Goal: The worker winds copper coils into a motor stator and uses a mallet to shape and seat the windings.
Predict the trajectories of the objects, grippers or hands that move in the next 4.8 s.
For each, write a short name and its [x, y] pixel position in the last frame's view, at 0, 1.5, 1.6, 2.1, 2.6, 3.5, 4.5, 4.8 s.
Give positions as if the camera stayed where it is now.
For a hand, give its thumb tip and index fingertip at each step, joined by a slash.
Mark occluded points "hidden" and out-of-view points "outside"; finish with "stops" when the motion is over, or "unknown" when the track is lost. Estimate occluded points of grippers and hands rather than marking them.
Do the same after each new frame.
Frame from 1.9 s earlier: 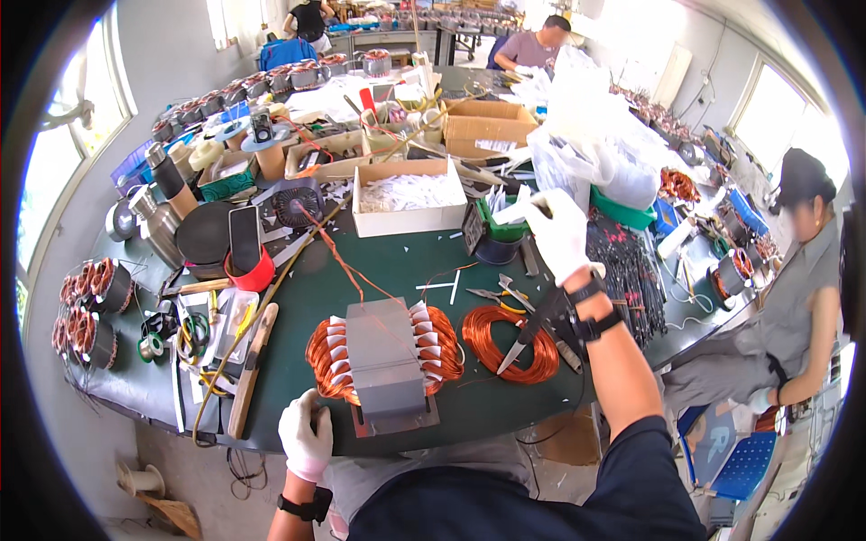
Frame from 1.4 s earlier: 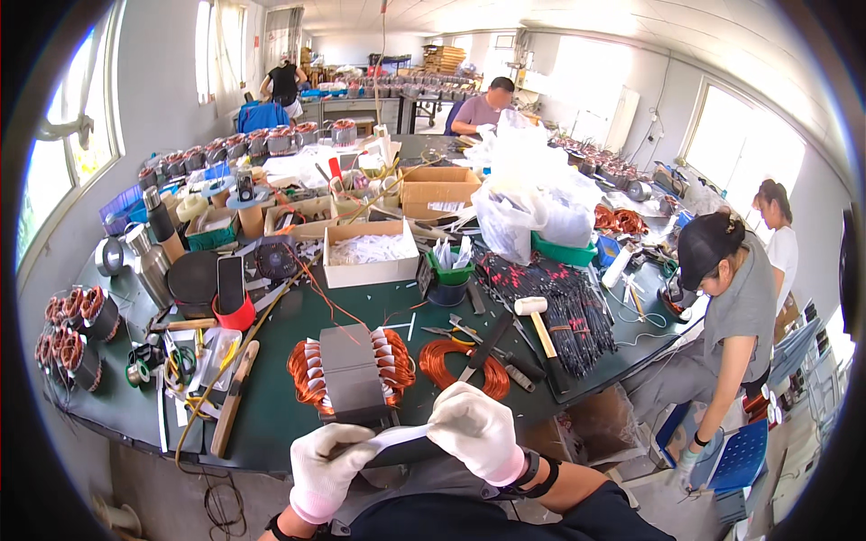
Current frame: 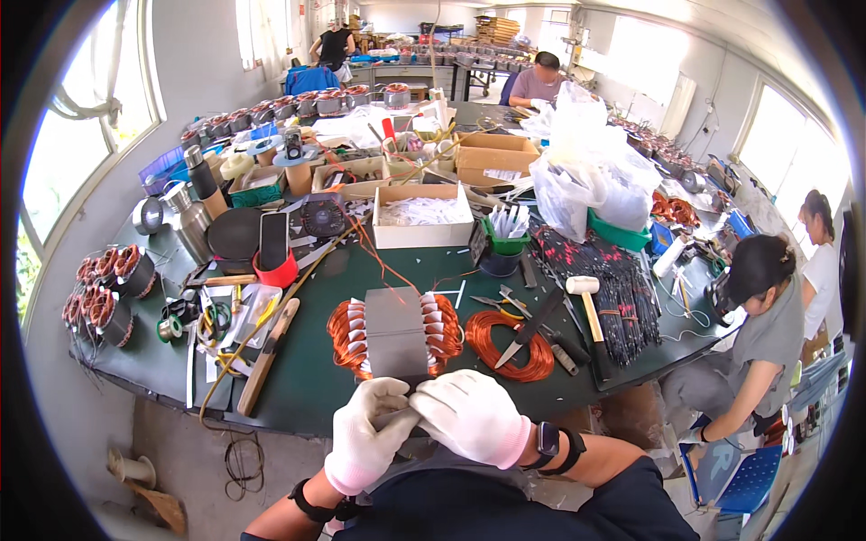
left hand: [409, 415]/[396, 387] [340, 383]/[341, 371] [339, 383]/[341, 368] [337, 382]/[338, 365] [334, 383]/[336, 367] [336, 385]/[328, 363] [341, 384]/[342, 366] [340, 382]/[343, 365]
right hand: [427, 421]/[418, 400] [442, 369]/[434, 360] [434, 368]/[425, 359] [435, 366]/[428, 356] [435, 372]/[425, 362] [422, 373]/[414, 360] [433, 371]/[425, 363] [430, 375]/[426, 364]

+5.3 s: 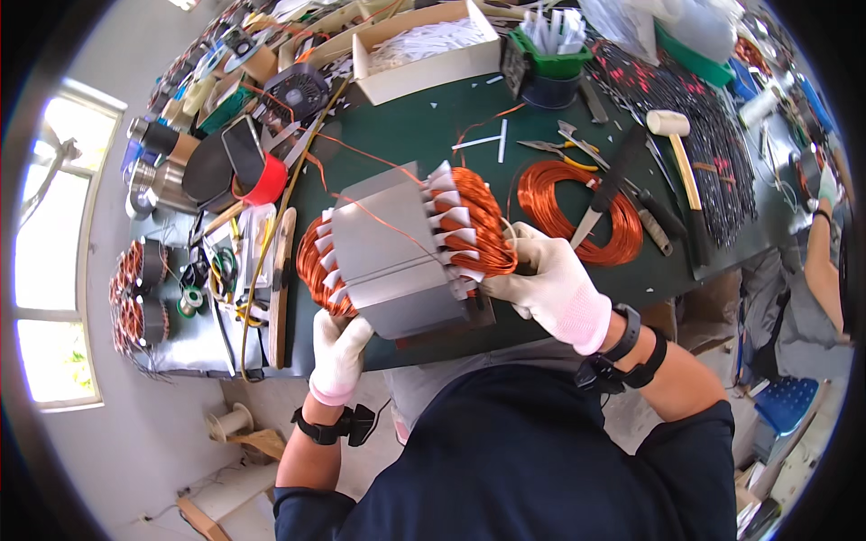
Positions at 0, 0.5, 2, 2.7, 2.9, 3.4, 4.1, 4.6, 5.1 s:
motor stator with copper windings: [402, 250] [441, 236] [445, 224] [432, 223] [434, 224] [400, 241] [349, 240] [328, 272] [363, 286]
flat scraper with wrapped handle: [648, 222] hidden hidden [614, 163] [619, 170] [644, 208] [537, 227] [562, 198] [586, 169]
left hand: [369, 314]/[375, 287] [399, 303]/[403, 291] [376, 270]/[374, 255] [392, 259]/[384, 230] [395, 264]/[389, 235] [358, 278]/[361, 250] [320, 289]/[323, 269] [287, 323]/[287, 306] [307, 359]/[303, 345]
right hand: [477, 290]/[466, 269] [511, 276]/[509, 274] [639, 184]/[621, 160] [635, 199]/[638, 188] [640, 205]/[641, 195] [660, 223]/[651, 216] [573, 233]/[531, 219] [498, 256]/[473, 239] [633, 183]/[594, 160]

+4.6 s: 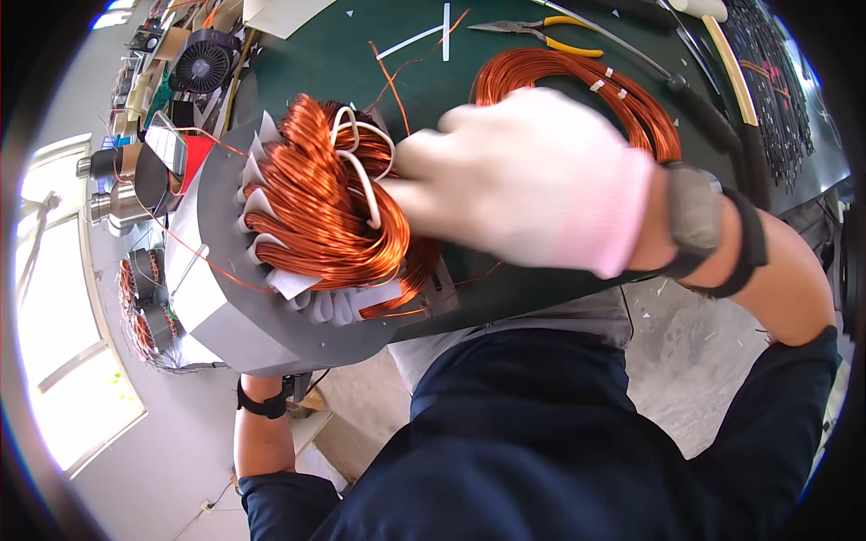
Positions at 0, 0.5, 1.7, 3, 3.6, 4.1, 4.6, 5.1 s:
motor stator with copper windings: [298, 233] [337, 238] [371, 172] [434, 109] [365, 175] [309, 209] [279, 225] [297, 219]
flat scraper with wrapped handle: [532, 97] [569, 42] [662, 95] hidden hidden hidden hidden hidden
black-handled metal rod tool: [670, 78] [670, 78] [670, 78] hidden hidden [483, 120] [504, 109] [525, 109]
left hand: [267, 299]/[263, 282] [295, 331]/[288, 318] [283, 234]/[272, 194] [327, 207]/[316, 154] [291, 222]/[272, 179] [274, 251]/[263, 225] [393, 346]/[389, 335] [542, 215]/[497, 195]
right hand: [445, 203]/[404, 184] [662, 66]/[580, 23] [696, 112]/[710, 95] [620, 156]/[561, 112] [453, 130]/[500, 102] [500, 124]/[559, 88] [514, 117]/[568, 88] [549, 108]/[612, 91]

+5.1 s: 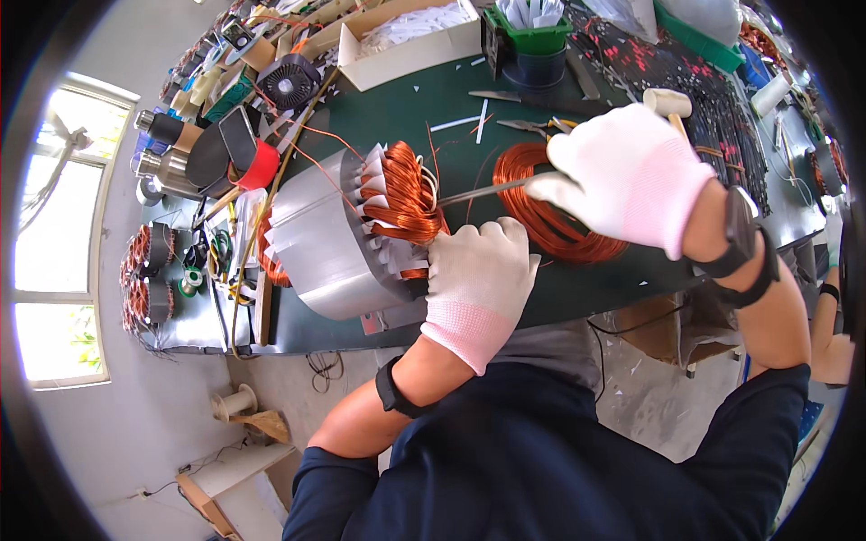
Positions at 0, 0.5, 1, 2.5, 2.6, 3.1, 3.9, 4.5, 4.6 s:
black-handled metal rod tool: [528, 181] [535, 184] [497, 187] [521, 179] [528, 185] [514, 186] [520, 169] hidden hidden
thin yellow strip: hidden hidden hidden hidden hidden [225, 197] [292, 279] [347, 238] [346, 234]
left hand: [530, 261]/[500, 241] [530, 260]/[503, 240] [526, 265]/[502, 244] [250, 222]/[251, 223] [265, 210]/[265, 208] [221, 217]/[219, 219] [280, 298]/[282, 299] [334, 236]/[335, 233] [334, 230]/[332, 228]
right hand: [541, 182]/[584, 175] [546, 184]/[587, 168] [499, 198]/[539, 182] [550, 202]/[527, 167] [564, 215]/[550, 178] [533, 249]/[528, 217] [540, 171]/[523, 146] [568, 164]/[563, 157] [560, 168]/[559, 160]

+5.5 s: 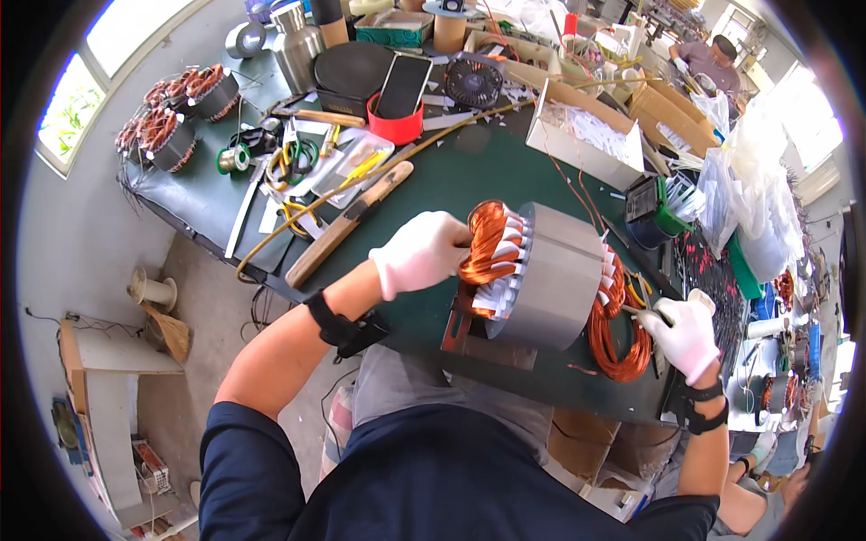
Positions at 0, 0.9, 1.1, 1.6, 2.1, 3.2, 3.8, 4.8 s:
motor stator with copper windings: [541, 273] [541, 273] [541, 273] [541, 273] [536, 273] [467, 258] [491, 250] [566, 274]
white-headed mallet: [702, 306] [702, 306] [702, 306] [702, 306] [702, 306] [702, 306] [702, 306] [715, 359]
black-handled metal rod tool: [641, 312] hidden hidden hidden hidden [669, 367] stops
flat gray strip tool: hidden [408, 156] [394, 128] [453, 251] [473, 255] hidden hidden [414, 210]
left hand: [462, 252]/[454, 249] [414, 168]/[393, 165] [377, 145]/[375, 140] [422, 249]/[425, 243] [462, 260]/[468, 250] [422, 265]/[440, 248] [431, 239]/[442, 224] [341, 259]/[324, 236]
right hand: [643, 318]/[664, 327] [692, 361]/[697, 370] [692, 357]/[711, 345] [623, 201]/[617, 182] [626, 196]/[612, 176] [521, 285]/[533, 276] [536, 265]/[541, 255] [670, 379]/[666, 380]

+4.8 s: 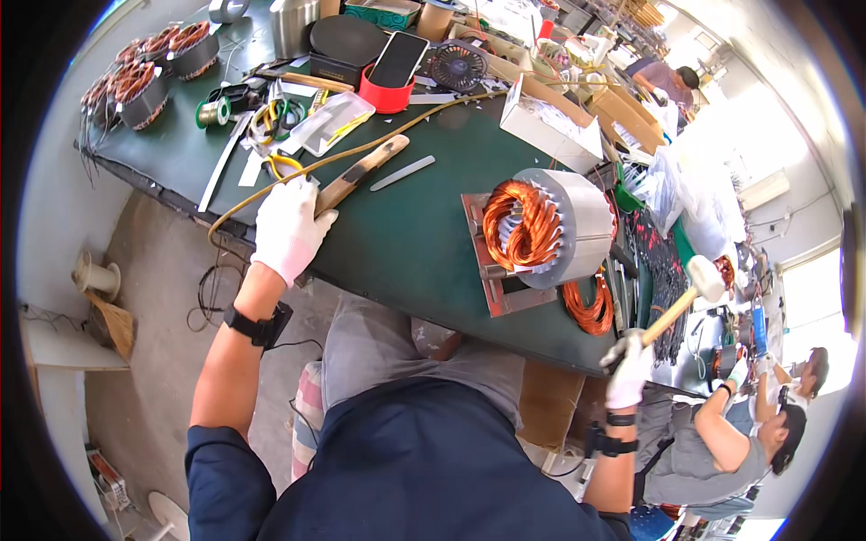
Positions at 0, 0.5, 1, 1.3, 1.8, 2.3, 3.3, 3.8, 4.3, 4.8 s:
motor stator with copper windings: [548, 227] [548, 227] [548, 227] [548, 227] [524, 220] [528, 204] [528, 204] [528, 204] [528, 204] [525, 224]
metal stator stand: [511, 281] [511, 281] [511, 281] [511, 281] [518, 291] [478, 265] [478, 265] [478, 265] [482, 277] [479, 289]
white-headed mallet: [673, 311] [698, 413] [517, 293] [566, 339] [641, 342] [578, 318] [613, 284] [602, 266] [644, 304] [654, 306]
flat wooden stick: [355, 177] [436, 247] [423, 241] [448, 218] [585, 291] [516, 252] [537, 333] [436, 182] stops
left hand: [327, 218]/[312, 195] [386, 271]/[373, 246] [388, 271]/[363, 247] [452, 314]/[452, 295] [498, 316]/[508, 289] [551, 335]/[555, 329] [541, 377]/[546, 367] [355, 234]/[350, 225] [474, 303]/[479, 272] [416, 243]/[424, 225]
right hand: [633, 332]/[629, 334] [630, 374]/[602, 371] [505, 343]/[514, 348] [519, 370]/[524, 342] [577, 381]/[585, 356] [558, 370]/[573, 344] [573, 332]/[570, 341] [558, 310]/[549, 321] [637, 348]/[650, 329] [567, 276]/[569, 270]

